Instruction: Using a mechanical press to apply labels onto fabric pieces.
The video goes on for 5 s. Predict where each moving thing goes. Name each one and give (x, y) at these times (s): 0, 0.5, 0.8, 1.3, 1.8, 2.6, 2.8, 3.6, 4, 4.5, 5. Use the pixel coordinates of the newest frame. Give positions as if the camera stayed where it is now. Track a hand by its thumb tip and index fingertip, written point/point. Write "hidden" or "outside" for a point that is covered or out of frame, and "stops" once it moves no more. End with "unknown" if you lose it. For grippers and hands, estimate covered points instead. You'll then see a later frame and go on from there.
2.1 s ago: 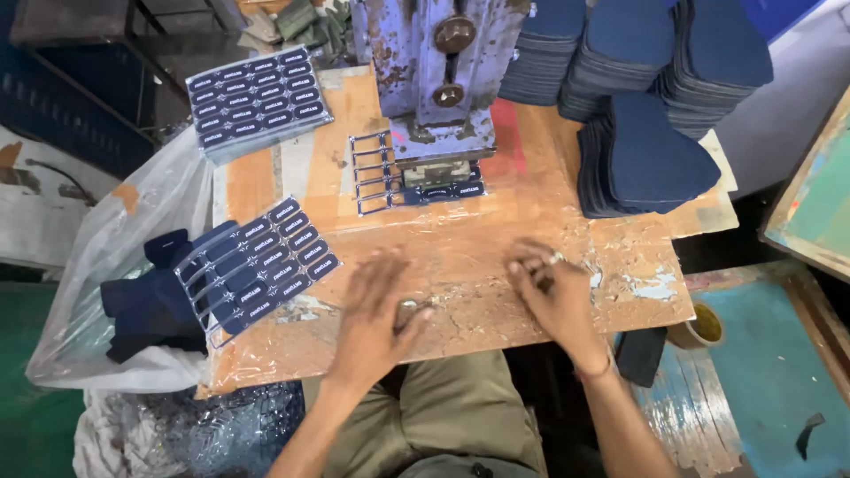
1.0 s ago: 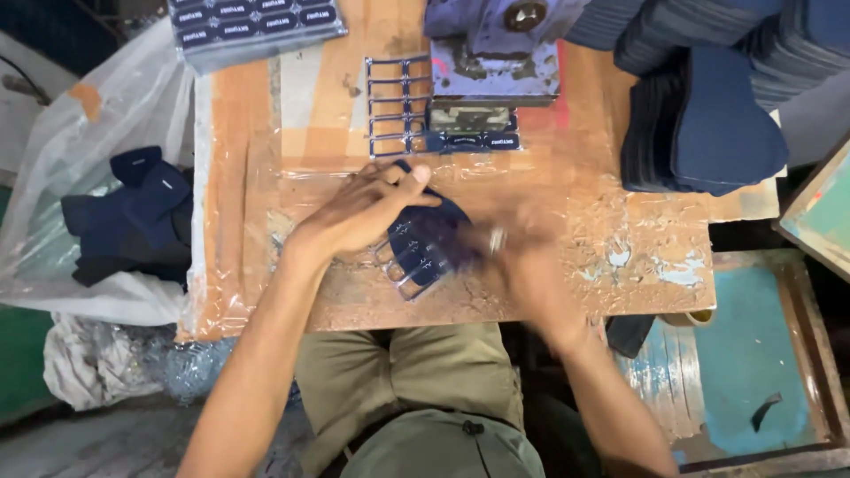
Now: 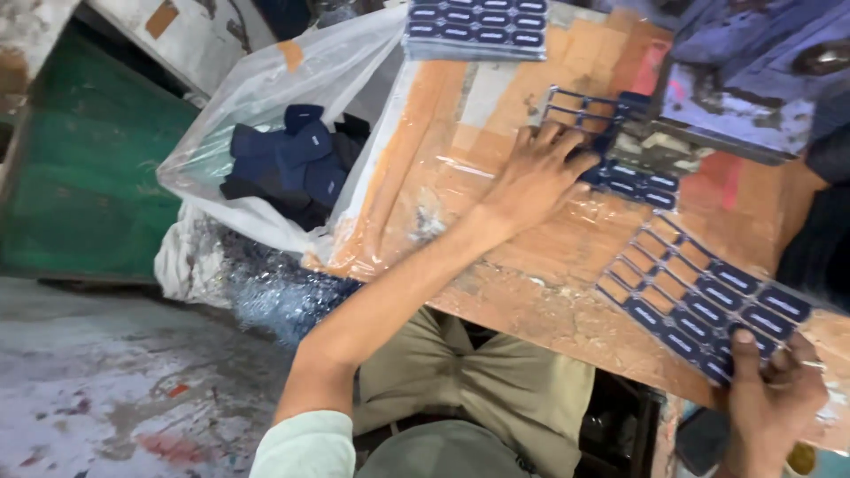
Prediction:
clear sheet of navy labels: (701, 300) (779, 384) (779, 384) (779, 384) (779, 384) (757, 384) (607, 254) (669, 271) (601, 244) (669, 160) (664, 169)
clear sheet of navy labels: (611, 149) (516, 232) (431, 186) (422, 197) stops
navy fabric piece: (624, 153) (524, 224) (438, 181) (431, 185) stops
navy fabric piece: outside outside outside (620, 278) (635, 188) (634, 193) (642, 180) (646, 183) (654, 181) (657, 186) (663, 191)
left hand: (586, 188)/(592, 158) (486, 308)/(481, 281) (415, 240)/(390, 232) (466, 245)/(450, 190) (598, 249)/(598, 193) (596, 255)/(596, 199) (572, 259)/(597, 198) (594, 271)/(602, 191) (582, 270)/(603, 197) (604, 257)/(602, 195) (607, 259)/(602, 196)
right hand: (742, 345)/(763, 341) outside outside (586, 369)/(601, 330) (617, 253)/(639, 213) (845, 430)/outside (667, 295)/(655, 292) (724, 326)/(736, 296) (646, 290)/(652, 266) (709, 189)/(712, 183) (710, 198)/(732, 172)

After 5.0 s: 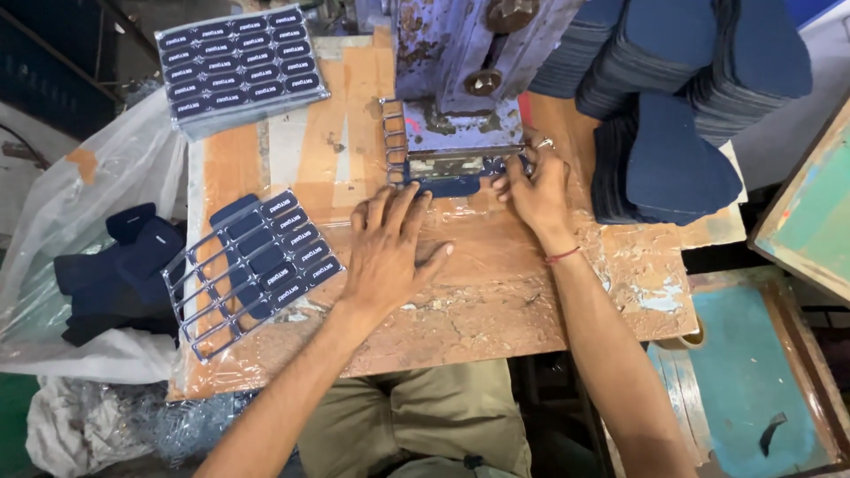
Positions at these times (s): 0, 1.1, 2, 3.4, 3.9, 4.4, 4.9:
clear sheet of navy labels: (452, 153) (461, 151) (461, 151) (459, 135) (286, 220) (225, 272) (227, 271)
clear sheet of navy labels: (254, 271) (254, 271) (407, 303) (548, 247) (600, 275) stops
navy fabric piece: (258, 254) (258, 254) (411, 258) hidden hidden hidden hidden
navy fabric piece: (442, 182) (448, 185) (448, 185) (459, 161) (277, 239) (219, 289) (211, 300)
navy fabric piece: (677, 162) (677, 162) (677, 162) (677, 162) (677, 162) (679, 159) (456, 190)
left hand: (448, 246)/(419, 194) (440, 326)/(417, 273) (396, 245)/(358, 189) (444, 164)/(413, 162) (266, 277)/(239, 282) (247, 299)/(154, 248) (418, 246)/(383, 190)
right hand: (507, 155)/(513, 127) (539, 262)/(536, 242) (464, 255)/(457, 247) (607, 262)/(615, 262) (665, 239)/(721, 185) (698, 195)/(709, 175) (456, 269)/(473, 209)

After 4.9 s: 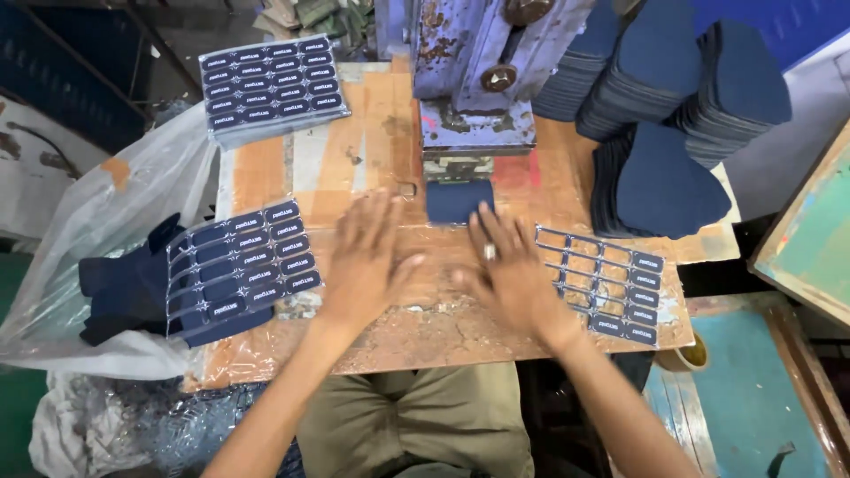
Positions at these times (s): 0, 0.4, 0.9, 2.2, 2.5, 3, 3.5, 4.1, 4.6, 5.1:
clear sheet of navy labels: (242, 270) (242, 270) (242, 270) (242, 270) (242, 270) (242, 270) (226, 274) (397, 277) (406, 292) (512, 365)
clear sheet of navy labels: (598, 285) (598, 285) (656, 313) (429, 157) (433, 158) (436, 160) (444, 157) stops
navy fabric piece: (223, 292) (223, 292) (223, 292) (223, 292) (223, 292) (223, 292) (207, 298) (399, 292) (417, 283) (416, 270)
left hand: (422, 252)/(391, 198) (445, 249)/(431, 203) (448, 248)/(430, 203) (450, 252)/(425, 203) (451, 253)/(425, 202) (451, 254)/(423, 204) (213, 311)/(180, 296) (401, 311)/(380, 272) (390, 230)/(394, 202) (471, 282)/(463, 265)
right hand: (458, 275)/(475, 219) (448, 245)/(456, 210) (694, 329)/(706, 325) (490, 173)/(492, 177) (489, 174)/(492, 180) (487, 178)/(486, 180) (559, 292)/(559, 279) (465, 296)/(471, 239) (462, 273)/(463, 255) (553, 348)/(547, 332)

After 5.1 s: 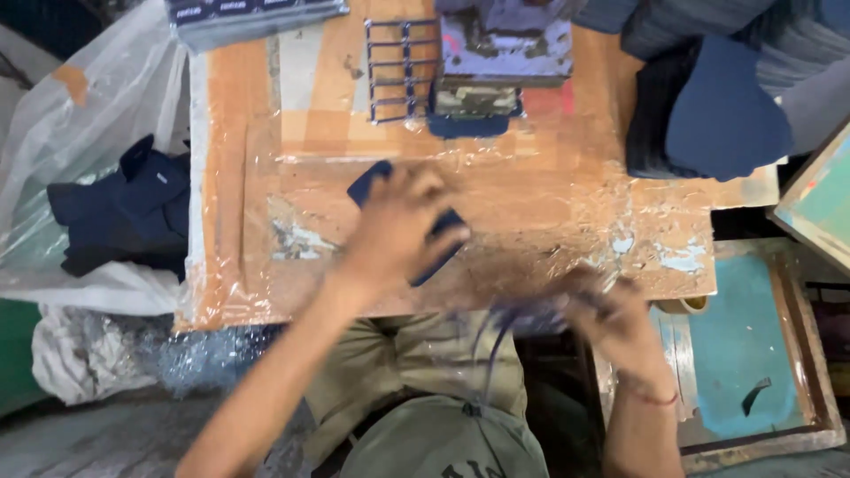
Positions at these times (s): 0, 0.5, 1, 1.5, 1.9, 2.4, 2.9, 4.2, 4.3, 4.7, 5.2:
clear sheet of navy labels: (511, 325) (521, 230) (627, 240) (627, 240) (627, 240) (627, 240) (685, 273) (438, 154) (437, 155) (435, 155) (451, 152)
clear sheet of navy labels: (441, 74) (441, 74) (422, 103) (285, 128) (219, 210) (233, 215) stops
navy fabric piece: (469, 123) (469, 123) (447, 120) (319, 123) (245, 227) (253, 214) stops
navy fabric piece: (725, 113) (725, 113) (725, 113) (717, 101) (462, 171) (448, 118) (459, 124) (458, 113) (459, 114) (458, 113) (474, 119)
left hand: (468, 234)/(458, 214) (338, 184)/(292, 117) (482, 24)/outside (294, 98)/(257, 56) (254, 184)/(177, 119) (437, 191)/(421, 135) (447, 202)/(429, 147) (424, 181)/(425, 141) (423, 181)/(425, 141) (423, 184)/(426, 144) (423, 270)/(409, 217)
right hand: (554, 304)/(549, 287) (573, 244)/(584, 217) (691, 192)/(747, 136) (746, 128)/(740, 128) (450, 287)/(471, 218) (445, 182)/(452, 140) (742, 283)/(746, 283) (492, 153)/(505, 106) (490, 155)/(506, 108) (492, 155)/(508, 106) (585, 200)/(598, 185)

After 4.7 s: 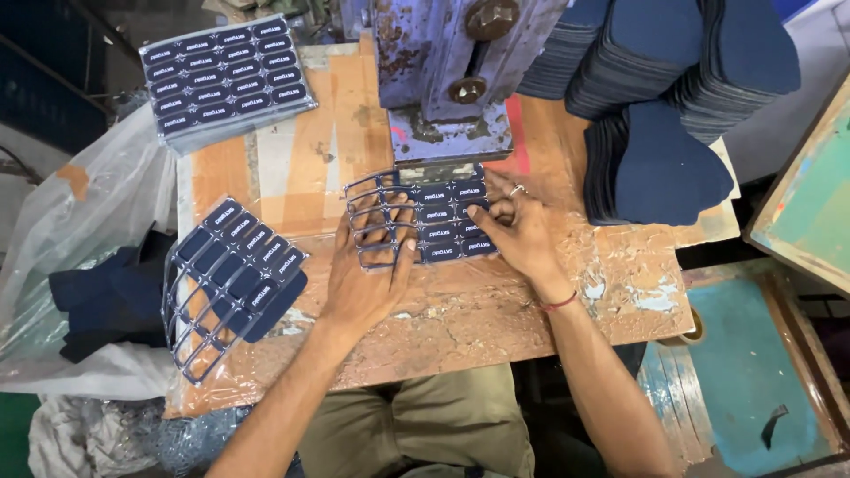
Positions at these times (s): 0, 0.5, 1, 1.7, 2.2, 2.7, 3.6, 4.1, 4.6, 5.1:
clear sheet of navy labels: (418, 218) (428, 217) (428, 217) (428, 217) (428, 217) (428, 217) (287, 304) (241, 322) (250, 320) (250, 320)
clear sheet of navy labels: (232, 284) (232, 284) (232, 284) (385, 339) (389, 430) (539, 262) (591, 276) stops
navy fabric piece: (252, 283) (252, 283) (252, 283) (387, 329) (407, 299) (199, 286) hidden hidden hidden hidden
navy fabric piece: (432, 183) (445, 188) (445, 188) (445, 188) (445, 188) (445, 188) (271, 230) (236, 248) stops
navy fabric piece: (668, 169) (668, 169) (668, 169) (668, 169) (668, 169) (668, 169) (680, 165) (447, 249) (451, 258) (451, 258)
left hand: (408, 245)/(409, 209) (413, 325)/(397, 276) (362, 335)/(345, 297) (366, 317)/(355, 293) (402, 258)/(388, 295) (287, 300)/(282, 263) (274, 272)/(261, 267) (241, 290)/(192, 261) (404, 284)/(390, 237) (390, 278)/(377, 236)
right hand: (472, 213)/(483, 170) (553, 252)/(565, 238) outside/(838, 165) (434, 328)/(427, 277) (472, 459)/(475, 455) (595, 299)/(597, 275) (671, 218)/(684, 179) (457, 346)/(463, 296) (641, 257)/(617, 285) outside

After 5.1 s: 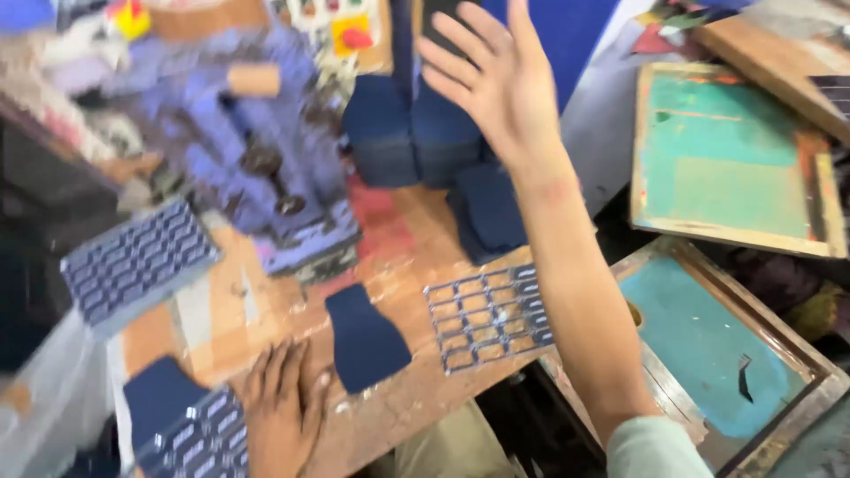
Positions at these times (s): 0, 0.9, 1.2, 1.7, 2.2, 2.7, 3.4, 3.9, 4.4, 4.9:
clear sheet of navy labels: (193, 441) (193, 441) (193, 441) (193, 441) (193, 441) (193, 441) (193, 441) (195, 467) (323, 444) outside
clear sheet of navy labels: (491, 316) (491, 316) (491, 316) (562, 293) (304, 339) (305, 322) (302, 326) (296, 319) stops
navy fabric piece: (170, 412) (170, 412) (170, 412) (170, 412) (170, 412) (170, 412) (170, 412) (169, 402) (303, 374) (325, 359)
navy fabric piece: (365, 340) (329, 279) stops
left hand: (321, 378)/(298, 343) (353, 341)/(316, 299) (354, 337)/(317, 299) (352, 339)/(316, 301) (363, 351)/(316, 301) (355, 344)/(316, 306) (355, 344)/(316, 308) (204, 406)/(124, 394) (321, 395)/(319, 387) (328, 344)/(322, 324)
right hand: (525, 6)/(462, 6) (361, 324)/(356, 283) (353, 330)/(343, 293) (610, 288)/(617, 294) (372, 328)/(360, 309) (362, 303)/(354, 270) (363, 306)/(356, 271) (428, 330)/(420, 320) (353, 407)/(338, 352) outside

